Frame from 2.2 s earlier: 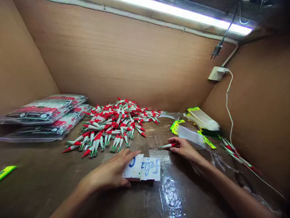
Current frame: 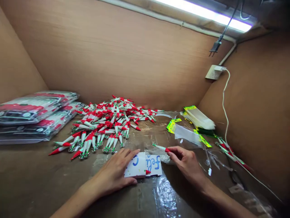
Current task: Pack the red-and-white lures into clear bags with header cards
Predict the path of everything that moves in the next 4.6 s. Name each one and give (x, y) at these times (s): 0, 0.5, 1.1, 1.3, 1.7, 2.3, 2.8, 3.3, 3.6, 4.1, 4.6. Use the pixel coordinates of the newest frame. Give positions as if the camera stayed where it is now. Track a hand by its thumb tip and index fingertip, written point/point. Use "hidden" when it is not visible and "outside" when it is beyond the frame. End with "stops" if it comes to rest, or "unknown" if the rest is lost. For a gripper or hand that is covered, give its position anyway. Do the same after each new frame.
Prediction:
red-and-white lure: (162, 148) (162, 151) (171, 138) (172, 138) (171, 138) (160, 151) (147, 167) (147, 163) stops
red-and-white lure: hidden hidden hidden hidden hidden hidden hidden hidden (136, 107) (139, 98) (155, 127)
left hand: (134, 181)/(140, 151) (136, 178)/(141, 151) (135, 177)/(140, 151) (135, 177)/(141, 151) (135, 176)/(141, 150) (136, 180)/(141, 151) (137, 183)/(142, 153) (134, 188)/(140, 154) (136, 189)/(140, 154) (135, 190)/(139, 155) (133, 186)/(140, 154)
right hand: (170, 152)/(166, 150) (171, 162)/(167, 156) (174, 147)/(172, 143) (175, 147)/(173, 143) (174, 147)/(173, 143) (168, 155)/(166, 155) (152, 168)/(150, 169) (147, 116)/(145, 116) (135, 110)/(135, 108) (138, 100)/(139, 103) (160, 130)/(160, 128)

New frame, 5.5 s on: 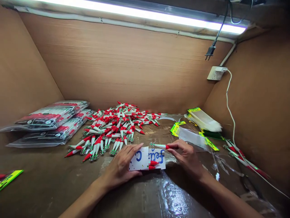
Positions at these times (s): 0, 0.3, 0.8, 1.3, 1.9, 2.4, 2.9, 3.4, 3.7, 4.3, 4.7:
white cardboard sleeve with blue lettering: (145, 159) (145, 159) (145, 160) (144, 165) stops
red-and-white lure: (160, 146) (161, 144) (160, 146) (153, 165) stops
red-and-white lure: hidden hidden hidden hidden hidden hidden (158, 115) (163, 109) (165, 127) (162, 144) (159, 155)
left hand: (140, 173)/(144, 145) (140, 173)/(143, 145) (140, 174)/(142, 144) (143, 182)/(146, 151) (143, 182)/(147, 156) (140, 186)/(145, 155) (141, 189)/(145, 155) (140, 188)/(144, 154) (140, 185)/(145, 155) (141, 182)/(146, 154) (142, 182)/(146, 154)
right hand: (169, 149)/(167, 148) (172, 148)/(168, 146) (170, 146)/(167, 151) (157, 165)/(153, 164) (155, 172)/(156, 171) (155, 115)/(155, 115) (158, 115)/(158, 113) (164, 107)/(163, 104) (171, 129)/(172, 126) (171, 142)/(167, 147) (165, 152)/(165, 156)

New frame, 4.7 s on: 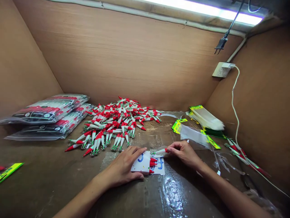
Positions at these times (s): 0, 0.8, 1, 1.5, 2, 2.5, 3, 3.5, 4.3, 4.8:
white cardboard sleeve with blue lettering: (146, 163) (145, 163) (145, 163) (144, 164) (144, 163) (146, 163) (146, 162) (146, 161) (153, 166) (154, 170)
red-and-white lure: (161, 151) (152, 158) (152, 158) (152, 158) (152, 158) (152, 158) (152, 158) (152, 158) hidden hidden
red-and-white lure: hidden hidden hidden (156, 112) (163, 128) (162, 143) (163, 142) (158, 155) stops
left hand: (143, 178)/(148, 150) (142, 181)/(147, 149) (142, 181)/(146, 149) (142, 182)/(146, 149) (141, 181)/(146, 150) (142, 178)/(147, 149) (143, 176)/(148, 149) (144, 176)/(148, 147) (149, 178)/(158, 160) (149, 165)/(152, 143)
right hand: (167, 148)/(167, 152) (160, 110)/(159, 112) (159, 109)/(160, 107) (154, 110)/(155, 108) (162, 128)/(163, 125) (170, 143)/(168, 143) (171, 144)/(168, 142) (165, 156)/(162, 156) (181, 138)/(180, 135) (190, 133)/(192, 134)

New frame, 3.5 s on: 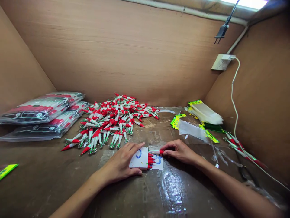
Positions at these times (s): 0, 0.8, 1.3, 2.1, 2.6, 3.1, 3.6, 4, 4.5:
white cardboard sleeve with blue lettering: (144, 158) (151, 162) (152, 167) (152, 167) (140, 166) (162, 166) (172, 191) (164, 192) (162, 195)
clear bag with yellow header card: (188, 128) (186, 126) (185, 126) (168, 159) (117, 175) (106, 194) (103, 194) (108, 196) (119, 191)
left hand: (142, 173)/(145, 144) (147, 174)/(156, 156) (146, 162)/(149, 140) (161, 152)/(159, 155) (112, 166)/(123, 162) (147, 199)/(145, 173) (133, 191)/(139, 185) (143, 203)/(151, 190) (154, 200)/(162, 185)
right hand: (163, 153)/(160, 153) (179, 133)/(179, 131) (188, 128)/(190, 129) (167, 155)/(163, 150) (148, 181)/(139, 149) (167, 206)/(158, 184) (183, 204)/(171, 170) (176, 205)/(163, 170) (171, 212)/(163, 173)

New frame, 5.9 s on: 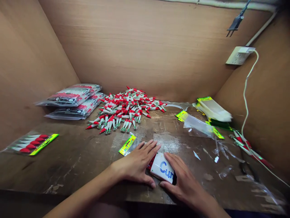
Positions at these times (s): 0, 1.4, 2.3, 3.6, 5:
white cardboard sleeve with blue lettering: (162, 168) (140, 124) (177, 121) (179, 120) (179, 120)
clear bag with yellow header card: (133, 148) (144, 150) (146, 158) (156, 145) (160, 156)
left hand: (156, 187)/(162, 147) (127, 120)/(149, 116) (138, 118)/(156, 120) (158, 136)/(155, 138) (159, 134)/(160, 140)
right hand: (166, 183)/(165, 155) (183, 141)/(186, 124) (180, 116)/(186, 110) (161, 139)/(164, 139) (164, 135)/(163, 140)

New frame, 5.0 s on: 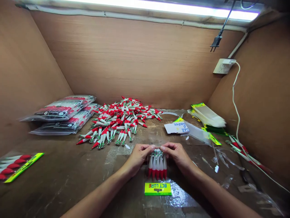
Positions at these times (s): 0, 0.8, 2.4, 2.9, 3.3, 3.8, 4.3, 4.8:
clear bag with yellow header card: (158, 171) (155, 166) (150, 175) (152, 171) (152, 167) (152, 169) (149, 167) (150, 170)
left hand: (156, 146)/(158, 153) (155, 145)/(157, 146) (154, 145)/(158, 149) (148, 140)/(152, 137) (149, 140)/(151, 135) (148, 139)/(151, 136) (149, 145)/(151, 147) (147, 147)/(146, 150)
right hand: (161, 147)/(161, 152) (159, 153)/(160, 154) (156, 139)/(156, 141) unknown

